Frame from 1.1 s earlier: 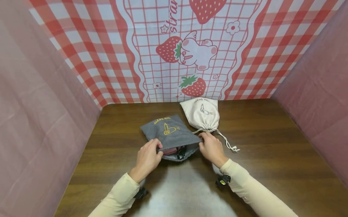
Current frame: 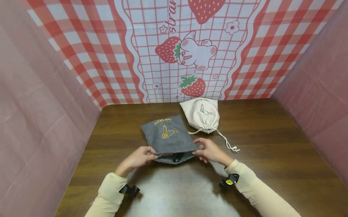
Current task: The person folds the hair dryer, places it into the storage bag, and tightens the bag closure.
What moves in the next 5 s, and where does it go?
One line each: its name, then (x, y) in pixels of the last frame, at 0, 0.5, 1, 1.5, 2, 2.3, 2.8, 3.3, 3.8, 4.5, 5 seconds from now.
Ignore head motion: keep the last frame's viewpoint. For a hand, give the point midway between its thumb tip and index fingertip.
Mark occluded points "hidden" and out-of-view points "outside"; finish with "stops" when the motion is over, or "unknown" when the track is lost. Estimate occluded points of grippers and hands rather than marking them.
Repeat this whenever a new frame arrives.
gray drawstring storage bag: (169, 138) (170, 139) (170, 139) (170, 139) (170, 135) (169, 131) (169, 131) (170, 134) (168, 133) (171, 134) (171, 135)
left hand: (160, 156) (154, 160) (152, 163) (151, 157) (148, 149) (140, 141) (133, 134) (139, 133) (138, 132) (132, 135) (134, 135)
right hand: (196, 148) (202, 154) (205, 155) (206, 156) (209, 144) (216, 134) (222, 129) (217, 131) (219, 129) (228, 132) (224, 133)

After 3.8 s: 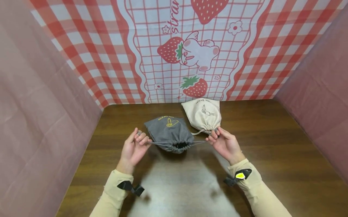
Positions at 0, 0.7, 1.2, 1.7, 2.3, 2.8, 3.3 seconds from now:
gray drawstring storage bag: (170, 133) (173, 134) (173, 135) (171, 131) (170, 125) (169, 121) hidden
left hand: (140, 133) (134, 135) (135, 136) (135, 134) (136, 130) (137, 125) unknown
right hand: (221, 130) (230, 133) (226, 134) (218, 133) (213, 127) (211, 123) unknown

